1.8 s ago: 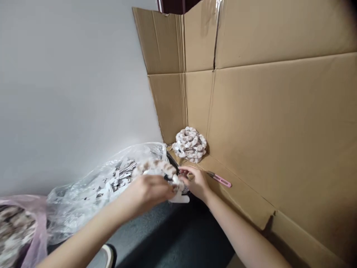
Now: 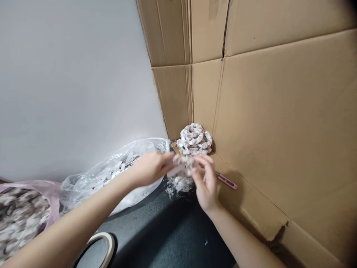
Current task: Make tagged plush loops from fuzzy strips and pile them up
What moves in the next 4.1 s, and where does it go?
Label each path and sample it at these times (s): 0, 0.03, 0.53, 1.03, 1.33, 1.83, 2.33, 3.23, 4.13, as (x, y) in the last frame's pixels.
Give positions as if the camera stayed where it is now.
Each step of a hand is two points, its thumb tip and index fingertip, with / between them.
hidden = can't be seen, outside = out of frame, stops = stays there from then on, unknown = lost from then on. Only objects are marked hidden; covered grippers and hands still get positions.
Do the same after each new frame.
tagged plush loop: (182, 165) (182, 154) (193, 132) stops
spotted fuzzy strip: hidden hidden hidden hidden hidden hidden outside (64, 265) outside
left hand: (177, 162)/(169, 167) (177, 152)/(170, 157) (179, 142)/(182, 131) outside/(15, 252) outside outside unknown
right hand: (196, 169)/(193, 165) (201, 165)/(200, 159) (202, 161)/(203, 155) (197, 166)/(200, 161) (193, 168)/(196, 165) (171, 174)/(174, 171) (7, 233)/(31, 204) (134, 237)/(146, 237) (159, 238)/(177, 237)

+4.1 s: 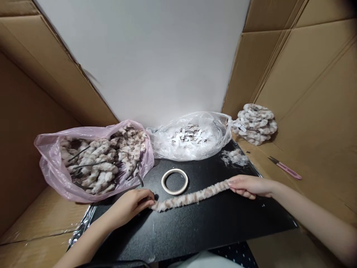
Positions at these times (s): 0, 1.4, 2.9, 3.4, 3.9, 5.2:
spotted fuzzy strip: (192, 198) (187, 193) (200, 202) (188, 199) (189, 187) (191, 212)
left hand: (154, 201)/(153, 205) (139, 197)/(130, 208) (161, 208)/(163, 212) (136, 210)/(139, 214) unknown
right hand: (225, 184)/(235, 189) (232, 190)/(244, 195) (211, 200)/(213, 203) (232, 193)/(233, 195) (249, 176)/(245, 172) (189, 174)/(188, 168)

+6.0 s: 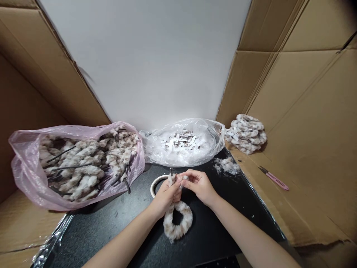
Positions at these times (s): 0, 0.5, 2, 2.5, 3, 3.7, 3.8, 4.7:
spotted fuzzy strip: (179, 229) (179, 230) (192, 163) (190, 163) (186, 163) (183, 165) stops
left hand: (183, 179)/(178, 186) (182, 178)/(176, 185) (133, 159)/(134, 170) (124, 159)/(126, 174) (124, 158)/(123, 172) (120, 159)/(119, 170) (119, 159)/(118, 170) (116, 157)/(113, 169)
right hand: (180, 182)/(179, 177) (183, 179)/(182, 179) (239, 152)/(240, 149) (239, 152)/(240, 150) unknown

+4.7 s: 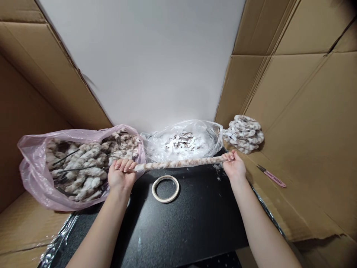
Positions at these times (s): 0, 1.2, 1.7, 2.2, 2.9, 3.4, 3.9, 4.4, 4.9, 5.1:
spotted fuzzy strip: (181, 164) (179, 168) (179, 177) (175, 200) (184, 194) (189, 193) (188, 193) (187, 195) (182, 196) (181, 197)
white hang tag: hidden hidden hidden hidden hidden hidden hidden (188, 151) (182, 170) (180, 171)
left hand: (118, 159)/(115, 170) (116, 160)/(114, 168) (125, 155)/(125, 160) (172, 158)/(177, 157) (182, 170)/(183, 175) (178, 168)/(177, 176) (176, 166)/(174, 173) (177, 167)/(178, 175) (179, 170)/(180, 178) (180, 170)/(180, 178)
right hand: (233, 151)/(234, 152) (234, 155)/(240, 161) (232, 148)/(234, 148) (178, 178)/(178, 169) (182, 167)/(184, 168) (186, 151)/(185, 152) (182, 145)/(183, 141) (189, 150)/(188, 154) (184, 167)/(184, 172) (182, 169)/(181, 173)

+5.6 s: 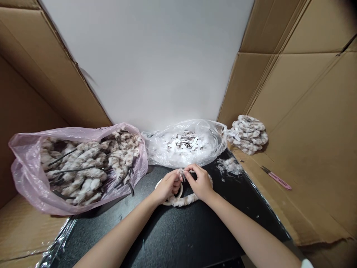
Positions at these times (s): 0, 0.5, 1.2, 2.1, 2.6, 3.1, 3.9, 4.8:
spotted fuzzy strip: (186, 200) (188, 201) (188, 201) (200, 194) (220, 201) (227, 198) (228, 197) (229, 196)
pink thread snips: (277, 179) (277, 179) (277, 179) (274, 174) (266, 165) (257, 169) (242, 174) (243, 175)
white hang tag: (182, 173) (181, 173) (184, 173) (184, 173) (220, 168) (232, 168) (236, 172) (237, 172)
left hand: (182, 173)/(180, 180) (184, 174)/(181, 180) (185, 174)/(184, 185) (186, 173)/(180, 183) (223, 169)/(215, 180) (235, 168)/(227, 178) (239, 168)/(230, 178) (243, 169)/(234, 180)
right hand: (186, 171)/(185, 174) (181, 176)/(182, 173) (186, 170)/(186, 171) (268, 173)/(272, 174) (269, 164)/(260, 170) unknown

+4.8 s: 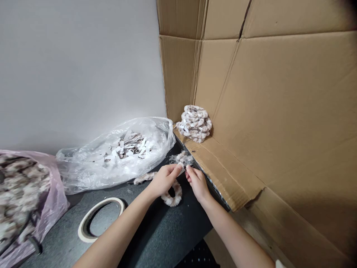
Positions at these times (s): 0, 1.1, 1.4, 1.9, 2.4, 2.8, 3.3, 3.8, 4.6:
spotted fuzzy strip: (173, 199) (179, 204) (179, 202) (179, 202) (179, 201) (160, 216) hidden hidden outside
pink thread snips: (187, 170) (188, 177) (188, 177) (188, 177) (192, 177) (218, 158) stops
white hang tag: (181, 170) hidden hidden hidden hidden (166, 176) hidden hidden (126, 203)
left hand: (184, 165)/(180, 178) (182, 170)/(177, 183) (182, 171)/(178, 180) (182, 172)/(178, 181) (183, 171)/(177, 181) (166, 177)/(157, 190) unknown
right hand: (187, 165)/(188, 179) (185, 169)/(189, 183) (186, 169)/(189, 181) (185, 169)/(189, 180) (191, 165)/(190, 179) (215, 158)/(215, 159) (163, 142)/(164, 139) (164, 174)/(159, 176) (111, 210)/(108, 210)

